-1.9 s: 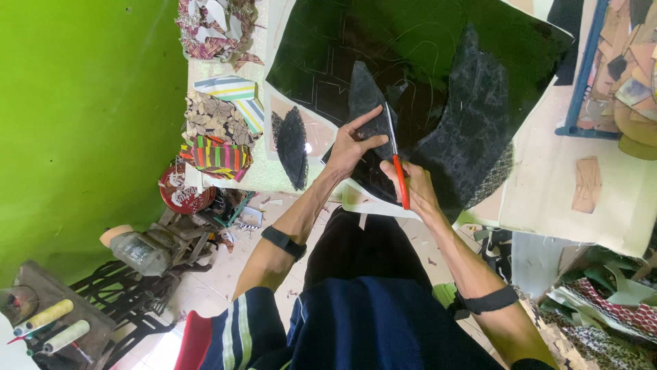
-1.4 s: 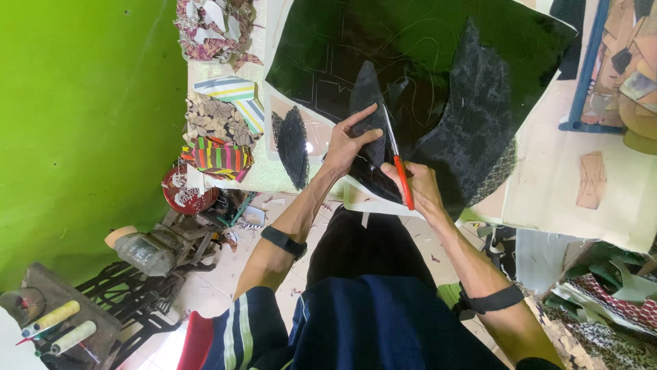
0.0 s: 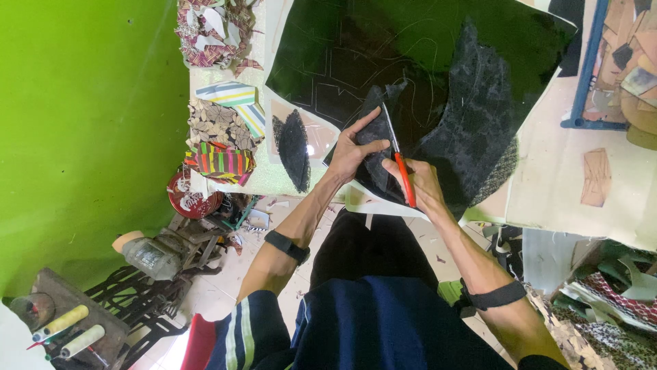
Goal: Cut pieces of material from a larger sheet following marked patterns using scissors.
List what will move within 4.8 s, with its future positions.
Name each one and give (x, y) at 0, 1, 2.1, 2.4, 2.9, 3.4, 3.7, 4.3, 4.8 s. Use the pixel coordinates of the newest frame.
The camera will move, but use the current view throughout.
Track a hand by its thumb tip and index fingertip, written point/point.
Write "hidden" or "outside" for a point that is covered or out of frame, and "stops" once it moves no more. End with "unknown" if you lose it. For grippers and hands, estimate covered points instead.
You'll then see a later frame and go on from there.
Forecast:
red and yellow handled scissors: (397, 154) (402, 153) (407, 151) (410, 150) (420, 134) (420, 123) (426, 121) (424, 114) (427, 101)
leaf-shaped dark fabric piece: (374, 134) (378, 147) (369, 156) (363, 151) (360, 159) (363, 160) (366, 161) (369, 157) (362, 154)
left hand: (388, 147)/(382, 111) (387, 149)/(387, 114) (380, 160)/(389, 123) (369, 160)/(373, 121) (367, 159)/(371, 146) (372, 167)/(378, 146) (375, 167)/(379, 143) (376, 164)/(385, 141) (368, 161)/(377, 138)
right hand: (385, 161)/(398, 182) (390, 160)/(402, 179) (397, 157)/(407, 176) (399, 155)/(413, 179) (394, 152)/(396, 155) (376, 156)/(394, 145) (386, 144)/(408, 138) (397, 135)/(415, 131) (399, 127)/(414, 122)

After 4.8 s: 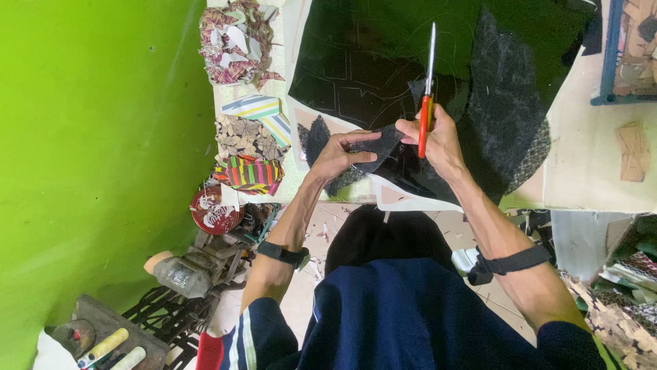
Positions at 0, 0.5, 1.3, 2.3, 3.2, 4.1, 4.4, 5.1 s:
red and yellow handled scissors: (427, 96) (406, 111) (539, 182) (560, 186) (526, 140) (509, 127) (500, 125) (466, 199)
leaf-shaped dark fabric piece: (368, 154) (334, 157) (322, 150) stops
large dark mottled fabric: (505, 103) (505, 103) (516, 134) (511, 176) (478, 130) (447, 77) (447, 70) (453, 62)
small triangular dark fabric scrap: (416, 88) (416, 88) (416, 88) (427, 224) hidden (427, 186) (427, 186) hidden
left hand: (374, 161)/(381, 137) (340, 155)/(337, 131) (426, 123)/(422, 89) (436, 224)/(430, 209) (423, 179)/(431, 159) (398, 124)/(396, 131) (434, 147)/(418, 116) (443, 139)/(437, 121)
right hand: (402, 124)/(417, 118) (388, 131)/(398, 125) (503, 186)/(539, 197) (531, 201)/(540, 195) (496, 158)/(508, 153) (473, 141)/(488, 144) (469, 139)/(482, 141) (460, 204)/(460, 223)

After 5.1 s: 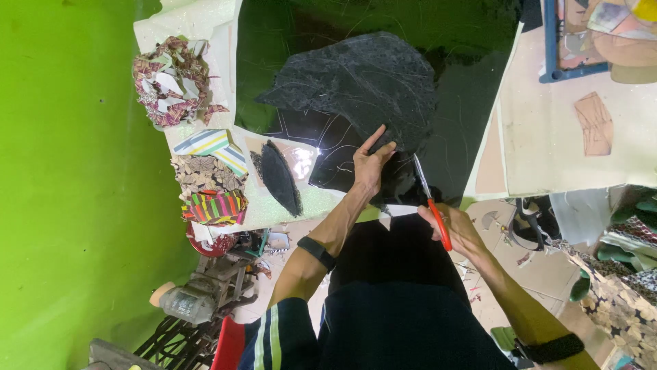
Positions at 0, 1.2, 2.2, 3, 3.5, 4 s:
red and yellow handled scissors: (430, 200) (413, 178) (412, 177) (414, 177) (412, 183) (410, 187)
large dark mottled fabric: (359, 87) (359, 85) (366, 89) (373, 96) (375, 109) (374, 109)
left hand: (394, 146)/(386, 127) (393, 151)/(385, 128) (395, 155)/(387, 133) (394, 160)/(387, 136) (396, 162)/(386, 136) (389, 160)/(383, 136)
right hand: (423, 209)/(431, 224) (406, 180)/(416, 207) (404, 180)/(410, 206) (406, 182)/(416, 209) (403, 189)/(414, 214) (402, 193)/(416, 220)

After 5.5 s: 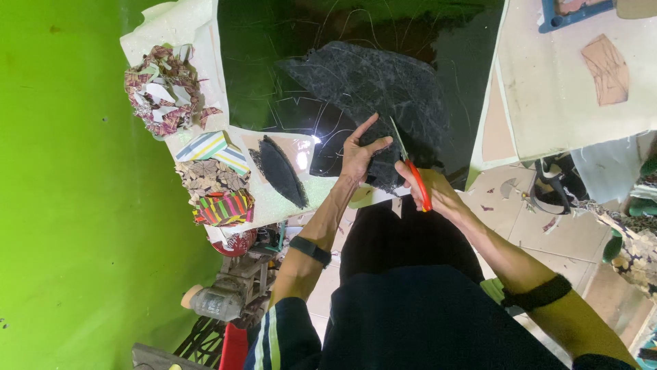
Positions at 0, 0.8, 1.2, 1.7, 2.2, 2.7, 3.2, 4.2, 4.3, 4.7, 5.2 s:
red and yellow handled scissors: (407, 160) (411, 161) (408, 165) (409, 161) (409, 159) (405, 162) (400, 156) (395, 147) (394, 142) (389, 137) (381, 122)
large dark mottled fabric: (378, 98) (382, 98) (382, 98) (386, 99) (389, 99) (382, 104) (386, 105) (390, 106) (390, 106) (384, 104) (384, 107)
left hand: (389, 142)/(379, 116) (385, 147)/(376, 114) (379, 142)/(368, 109) (385, 144)/(374, 109) (386, 148)/(377, 112) (374, 134)/(362, 103) (380, 138)/(370, 105) (371, 121)/(365, 100) (373, 123)/(366, 99) (369, 118)/(362, 97) (369, 117)/(360, 92)
right hand: (400, 164)/(409, 191) (404, 168)/(424, 193) (402, 173)/(420, 195) (403, 166)/(418, 192) (402, 166)/(422, 191) (400, 172)/(423, 194) (395, 162)/(408, 185) (388, 150)/(406, 177) (389, 145)/(403, 172) (381, 142)/(403, 171) (376, 123)/(390, 157)

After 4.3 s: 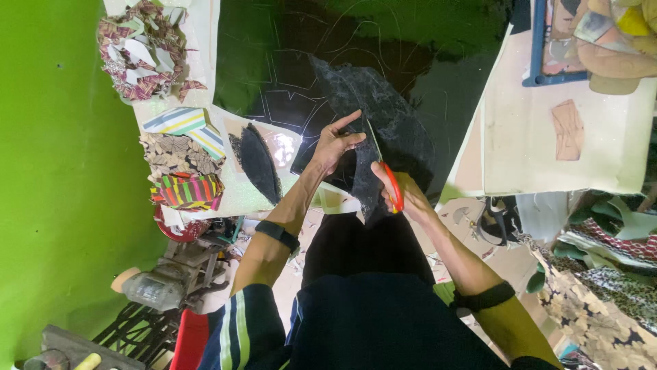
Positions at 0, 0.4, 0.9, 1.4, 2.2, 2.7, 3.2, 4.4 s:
red and yellow handled scissors: (381, 161) (377, 156) (372, 139) (367, 128) (367, 111) (368, 102) (402, 136) (305, 170)
large dark mottled fabric: (382, 125) (377, 122) (377, 125) (375, 124) (374, 134) (381, 157) (394, 142) (421, 124)
angular dark fabric strip: hidden hidden hidden hidden hidden (335, 106) (280, 100) (267, 137)
left hand: (362, 137)/(359, 112) (359, 132)/(356, 109) (360, 130)/(355, 104) (353, 123)/(349, 96) (352, 124)/(347, 90) (346, 133)/(340, 97) (300, 118)/(278, 83) (273, 137)/(262, 123)
right hand: (376, 163)/(383, 191) (370, 158)/(383, 191) (368, 140)/(373, 174) (362, 127)/(365, 158) (360, 111)/(370, 146) (361, 103)/(367, 137) (387, 162)/(416, 142) (295, 177)/(308, 192)

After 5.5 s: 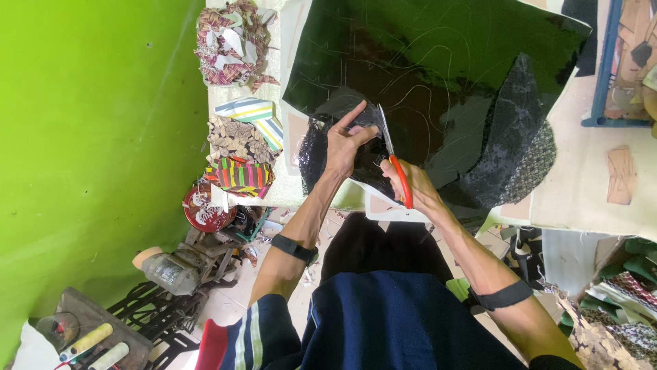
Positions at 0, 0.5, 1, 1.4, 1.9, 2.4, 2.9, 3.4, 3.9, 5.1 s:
red and yellow handled scissors: (392, 155) (393, 156) (389, 158) (407, 127) (419, 107) (458, 106) (420, 152) stops
angular dark fabric strip: (359, 118) (358, 118) (359, 127) (363, 135) (375, 130) (399, 128) (387, 95) (386, 94) (384, 94) (387, 107)
left hand: (373, 132)/(365, 104) (372, 135)/(364, 104) (371, 146)/(363, 113) (365, 167)/(362, 129) (321, 157)/(298, 129) (389, 122)/(383, 90) (402, 112)/(396, 79) (406, 115)/(399, 80) (403, 119)/(398, 80) (405, 126)/(399, 86)
right hand: (385, 160)/(388, 179) (385, 162)/(399, 185) (381, 163)/(398, 188) (374, 153)/(390, 148) (386, 137)/(402, 127) (407, 132)/(426, 122) (408, 160)/(412, 171) (404, 161)/(411, 169) (402, 160)/(408, 171) (406, 162)/(413, 177)

